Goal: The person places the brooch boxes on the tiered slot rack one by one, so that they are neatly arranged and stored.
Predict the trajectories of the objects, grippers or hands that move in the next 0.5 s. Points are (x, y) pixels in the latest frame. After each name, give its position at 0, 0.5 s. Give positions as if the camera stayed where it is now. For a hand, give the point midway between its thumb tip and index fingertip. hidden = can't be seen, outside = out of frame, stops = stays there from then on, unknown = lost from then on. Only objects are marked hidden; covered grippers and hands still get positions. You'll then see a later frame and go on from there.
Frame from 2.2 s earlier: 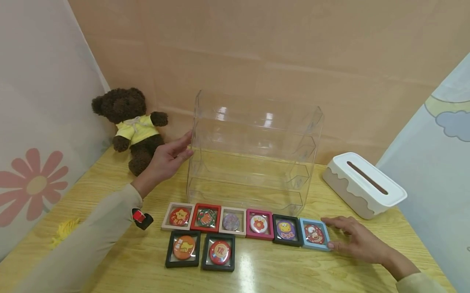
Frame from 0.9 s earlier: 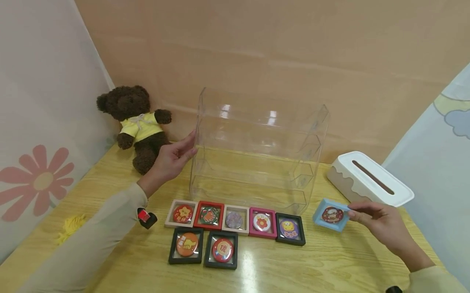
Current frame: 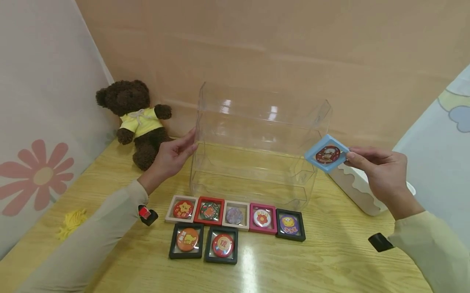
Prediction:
light blue brooch box: (328, 154) (309, 129)
right hand: (356, 153) (336, 127)

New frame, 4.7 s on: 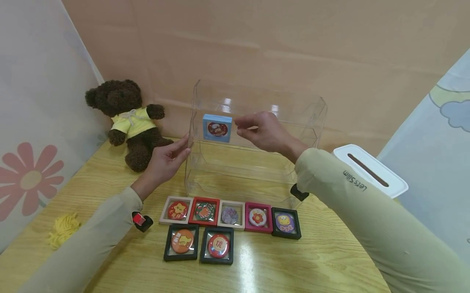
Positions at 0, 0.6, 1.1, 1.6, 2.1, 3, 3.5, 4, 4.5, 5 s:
black box with purple and yellow brooch: (286, 223) (286, 223) (286, 223) (286, 223) (286, 223) (289, 226) (292, 226) (294, 223) (298, 219) (302, 211)
right hand: (239, 127) (264, 160) (289, 195) (304, 218) (304, 226) (303, 227) (308, 232) (313, 224) (317, 217) (323, 210)

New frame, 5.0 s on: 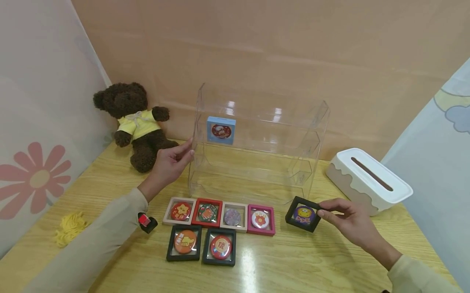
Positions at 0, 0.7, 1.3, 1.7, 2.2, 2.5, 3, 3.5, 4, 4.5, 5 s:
black box with purple and yellow brooch: (304, 214) (309, 190) (301, 164) (289, 145) (275, 129) (263, 126) (255, 128) (251, 134) (248, 135) stops
right hand: (326, 213) (335, 193) (328, 166) (315, 145) (297, 128) (284, 123) (274, 125) (267, 130) (263, 130) (261, 129) (265, 129)

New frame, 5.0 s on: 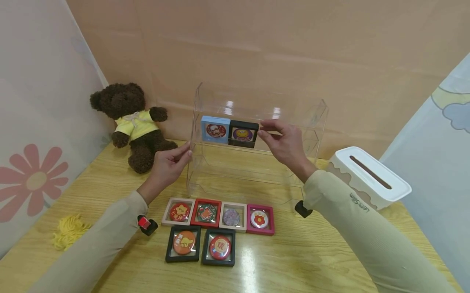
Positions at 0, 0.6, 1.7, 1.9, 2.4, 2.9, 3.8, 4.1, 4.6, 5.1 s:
pink box with flower brooch: (260, 219) (260, 219) (260, 219) (260, 219) (260, 219) (260, 219) (264, 223) (264, 224) (269, 221) (274, 218)
right hand: (262, 128) (274, 140) (277, 197) (281, 205) (282, 217) (276, 221) (277, 224) (277, 227) (284, 221) (291, 217)

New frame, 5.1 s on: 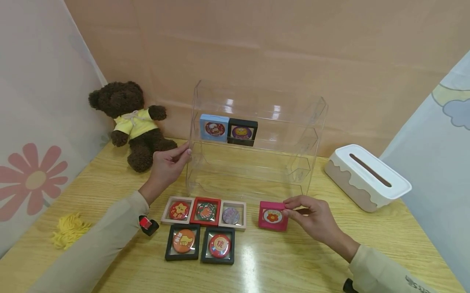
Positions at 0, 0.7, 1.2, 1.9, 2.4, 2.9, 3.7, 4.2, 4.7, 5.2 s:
pink box with flower brooch: (273, 216) (277, 197) (281, 174) (279, 147) (277, 136) (276, 127) (269, 136) stops
right hand: (290, 215) (298, 196) (303, 171) (300, 143) (299, 131) (297, 122) (286, 130) (286, 130) (290, 136) (274, 163)

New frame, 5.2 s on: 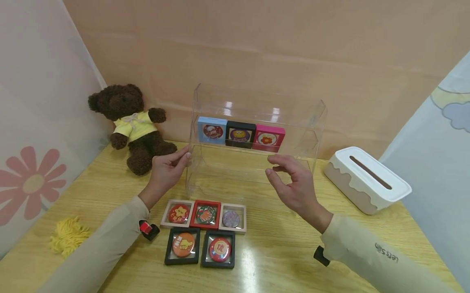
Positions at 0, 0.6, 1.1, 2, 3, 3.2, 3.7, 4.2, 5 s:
beige box with lavender brooch: (233, 218) (233, 218) (233, 218) (232, 218) (233, 221) (233, 222) (234, 222) (238, 219) (265, 196)
right hand: (272, 166) (262, 191) (254, 213) (247, 220) (246, 218) (246, 220) (246, 224) (253, 218) (286, 195)

